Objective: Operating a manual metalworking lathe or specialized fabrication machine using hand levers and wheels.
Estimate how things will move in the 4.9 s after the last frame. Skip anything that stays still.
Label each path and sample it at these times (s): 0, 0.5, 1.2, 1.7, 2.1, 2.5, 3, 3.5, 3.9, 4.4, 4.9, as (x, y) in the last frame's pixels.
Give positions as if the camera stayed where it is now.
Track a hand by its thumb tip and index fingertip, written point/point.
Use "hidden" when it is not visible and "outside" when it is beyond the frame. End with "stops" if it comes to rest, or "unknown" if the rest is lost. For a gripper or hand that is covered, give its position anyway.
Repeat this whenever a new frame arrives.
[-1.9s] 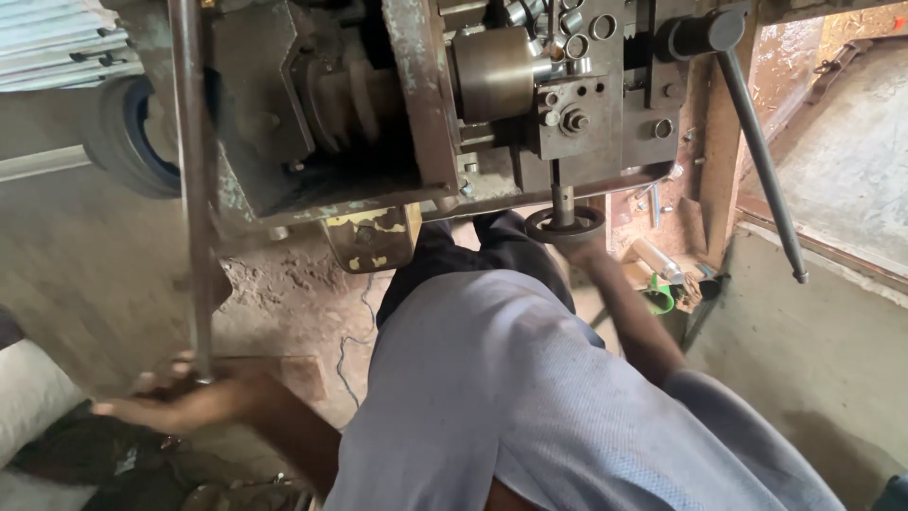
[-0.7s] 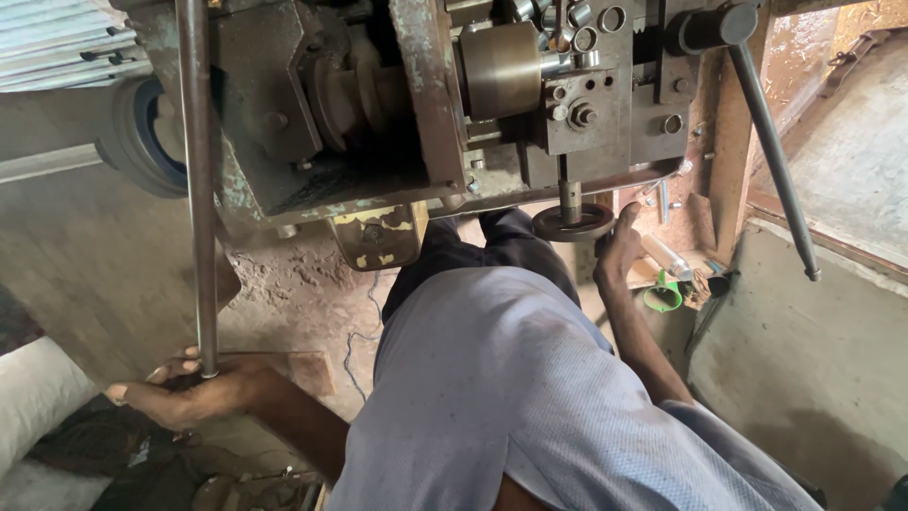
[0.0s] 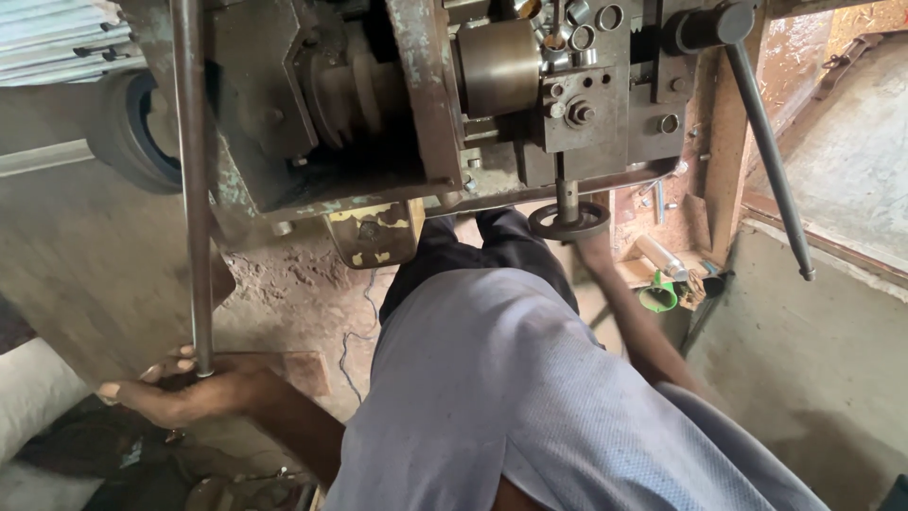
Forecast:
long steel lever: (194, 182) (202, 186) (194, 188) (197, 188) (197, 183) (199, 157) (202, 129) (204, 102) (198, 167) (179, 185) (183, 189)
round metal handwheel: (569, 220) (564, 219) (566, 224) (568, 225) (569, 223) (509, 205) (516, 210) (581, 214) (566, 226) (560, 218) (559, 220)
left hand: (180, 351)/(117, 393) (191, 359)/(141, 397) (175, 360)/(116, 395) (172, 363)/(119, 390) (177, 360)/(127, 389) (194, 277)/(144, 295) unknown
right hand: (565, 230)/(559, 225) (562, 232)/(551, 222) (557, 238)/(554, 247) (636, 210)/(592, 230) (630, 212)/(596, 245) (532, 214)/(531, 221) (507, 219)/(510, 202) (565, 228)/(566, 225) (623, 218)/(587, 235) (628, 202)/(584, 218) (528, 232)/(531, 227)

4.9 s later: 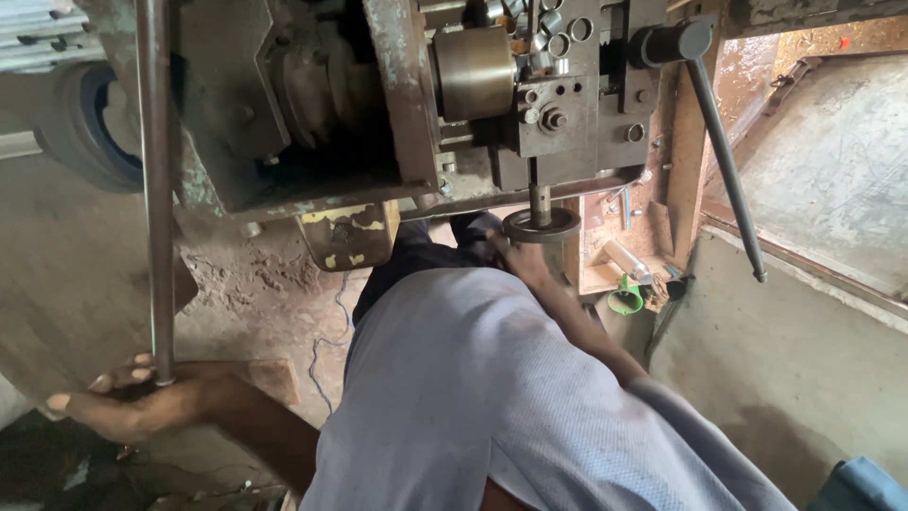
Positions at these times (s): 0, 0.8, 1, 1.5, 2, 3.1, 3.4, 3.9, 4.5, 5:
left hand: (136, 363)/(66, 404) (126, 365)/(61, 408) (127, 364)/(61, 400) (129, 364)/(64, 399) (133, 362)/(61, 400) (150, 365)/(90, 412) (132, 362)/(58, 406) (118, 370)/(52, 406) (121, 369)/(49, 409) (129, 365)/(56, 408)
right hand: (511, 236)/(513, 232) (508, 238)/(511, 237) (556, 241)/(547, 243) (583, 218)/(555, 223) (604, 208)/(562, 217) (533, 230)/(526, 229) (536, 248)/(527, 256) (571, 225)/(553, 242) (606, 208)/(565, 226) (541, 226)/(540, 232)

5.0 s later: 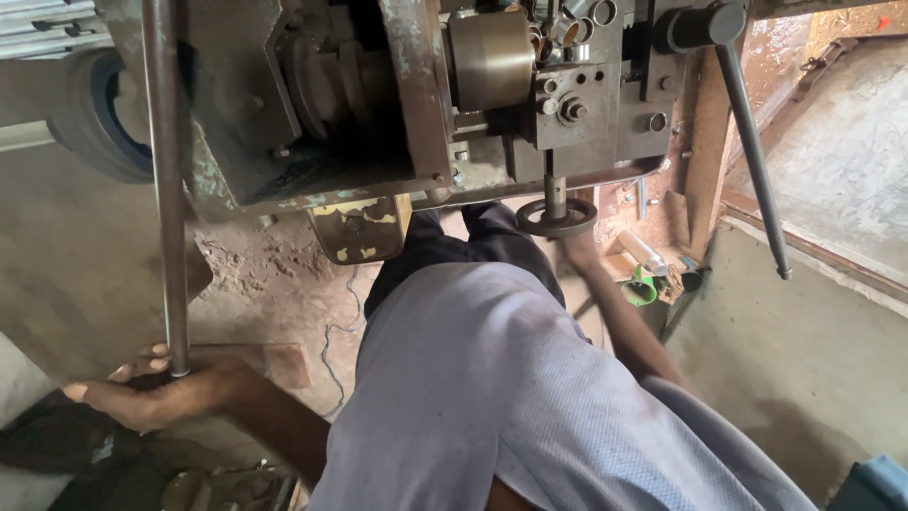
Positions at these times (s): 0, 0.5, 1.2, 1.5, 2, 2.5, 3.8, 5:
left hand: (145, 353)/(74, 394) (180, 345)/(119, 400) (158, 354)/(80, 396) (121, 384)/(74, 371) (136, 363)/(60, 401) (155, 355)/(94, 394) (137, 365)/(82, 385) (145, 358)/(101, 386)
right hand: (554, 219)/(553, 226) (559, 226)/(546, 219) (553, 234)/(542, 244) (624, 211)/(579, 217) (624, 206)/(581, 226) (575, 234)/(569, 232) (599, 216)/(571, 225) (570, 227)/(563, 230)

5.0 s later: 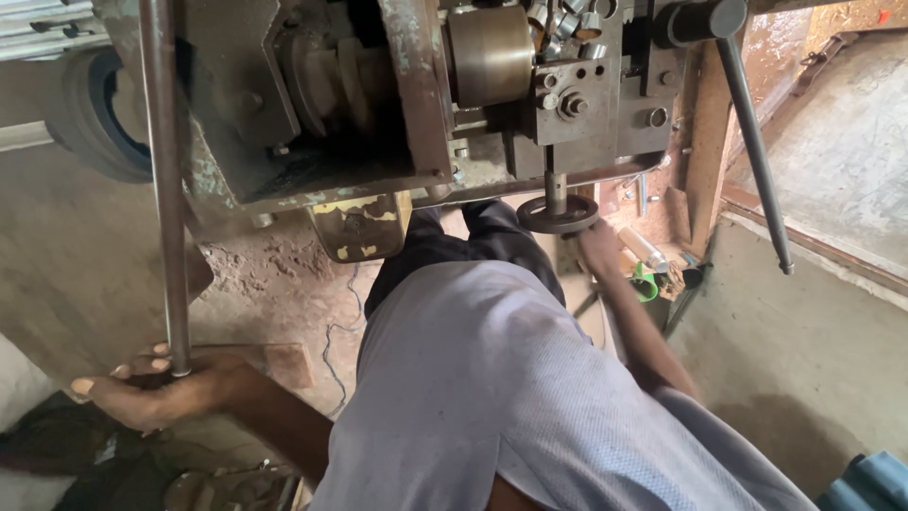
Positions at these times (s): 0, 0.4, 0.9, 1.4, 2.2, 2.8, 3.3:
left hand: (141, 359)/(97, 388) (167, 361)/(120, 392) (144, 358)/(91, 393) (141, 359)/(84, 393) (151, 357)/(86, 392) (161, 362)/(113, 396) (146, 359)/(92, 392)
right hand: (568, 223)/(562, 226) (542, 220)/(537, 219) (571, 229)/(562, 215) (614, 207)/(576, 217) (542, 224)/(540, 228) (531, 232)/(530, 226) (559, 244)/(546, 244)

